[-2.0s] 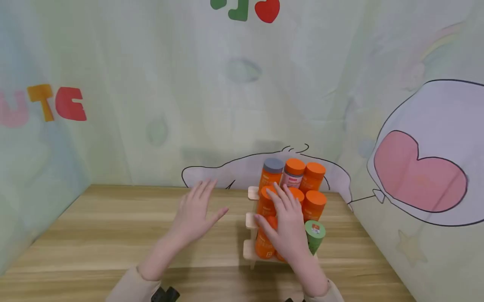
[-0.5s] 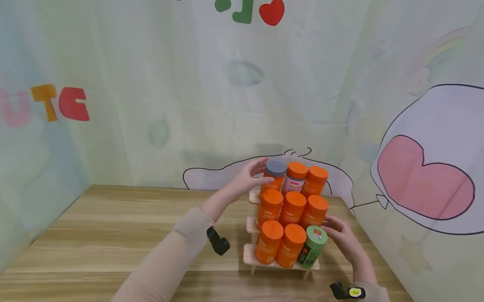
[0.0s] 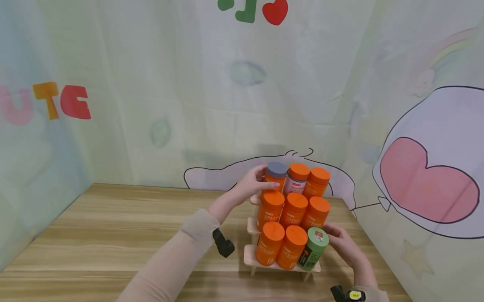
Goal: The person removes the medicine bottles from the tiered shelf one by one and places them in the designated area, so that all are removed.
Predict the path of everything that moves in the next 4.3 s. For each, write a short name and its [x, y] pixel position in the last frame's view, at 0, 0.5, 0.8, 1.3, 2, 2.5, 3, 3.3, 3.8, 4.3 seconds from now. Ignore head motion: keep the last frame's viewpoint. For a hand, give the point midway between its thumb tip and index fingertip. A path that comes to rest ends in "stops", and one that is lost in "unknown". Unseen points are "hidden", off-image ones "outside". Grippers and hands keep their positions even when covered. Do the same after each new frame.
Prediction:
orange bottle with gray cap: [275, 179] [261, 175] [242, 173] [234, 197] [237, 216] [239, 221] stops
left hand: [268, 175] [255, 167] [235, 166] [226, 189] [230, 209] [232, 214] [232, 216] [230, 215] [237, 190] [271, 167]

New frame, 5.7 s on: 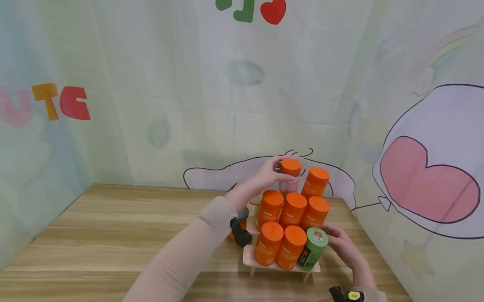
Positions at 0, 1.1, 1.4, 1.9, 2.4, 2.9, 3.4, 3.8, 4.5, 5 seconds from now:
white-labeled bottle with orange cap: [289, 176] [222, 187] [220, 198] [219, 214] [219, 221] stops
left hand: [283, 167] [215, 177] [213, 188] [212, 205] [211, 211] [214, 209] [240, 183] [271, 163] [312, 164] [311, 173]

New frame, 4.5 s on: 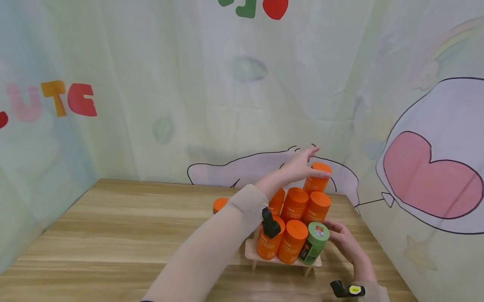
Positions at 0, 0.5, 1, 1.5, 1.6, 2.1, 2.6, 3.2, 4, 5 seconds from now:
orange medicine bottle: [317, 180] [317, 179] [312, 176] [294, 168] [289, 166] [257, 158] [231, 169] [207, 181] [201, 205] [203, 215]
left hand: [314, 160] [313, 169] [307, 166] [288, 154] [284, 152] [251, 145] [224, 156] [200, 170] [196, 195] [198, 205]

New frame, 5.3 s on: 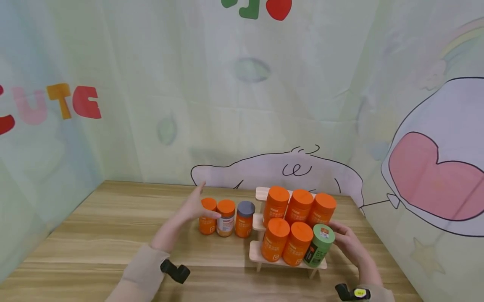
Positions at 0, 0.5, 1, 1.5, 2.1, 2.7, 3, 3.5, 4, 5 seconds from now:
orange medicine bottle: [276, 206] [276, 206] [276, 206] [276, 205] [275, 205] [272, 203] [259, 193] [225, 179] [195, 178] [187, 209]
left hand: [205, 197] [233, 178] [260, 187] [269, 194] [271, 199] [266, 193] [252, 183] [219, 170] [190, 170] [183, 202]

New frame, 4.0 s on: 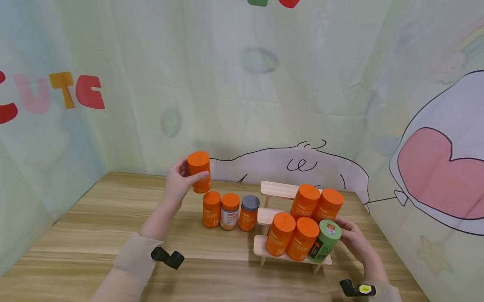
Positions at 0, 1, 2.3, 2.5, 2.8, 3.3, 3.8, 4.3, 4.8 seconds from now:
orange medicine bottle: [200, 172] [191, 203] [194, 209] stops
left hand: [194, 164] [186, 196] [205, 187] [217, 179] [239, 175] [271, 171] [294, 187] [299, 197] [293, 194]

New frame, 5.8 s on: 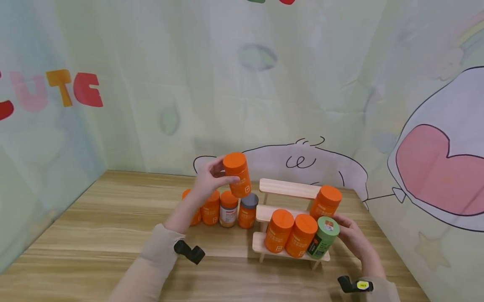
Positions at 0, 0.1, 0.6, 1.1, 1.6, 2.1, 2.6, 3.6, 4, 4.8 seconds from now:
orange medicine bottle: [237, 175] [228, 173] [184, 165] [168, 178] [168, 194] [171, 203] [173, 206] stops
left hand: [229, 167] [220, 165] [175, 158] [159, 169] [161, 186] [163, 195] [166, 197] [219, 159] [258, 161] [317, 186]

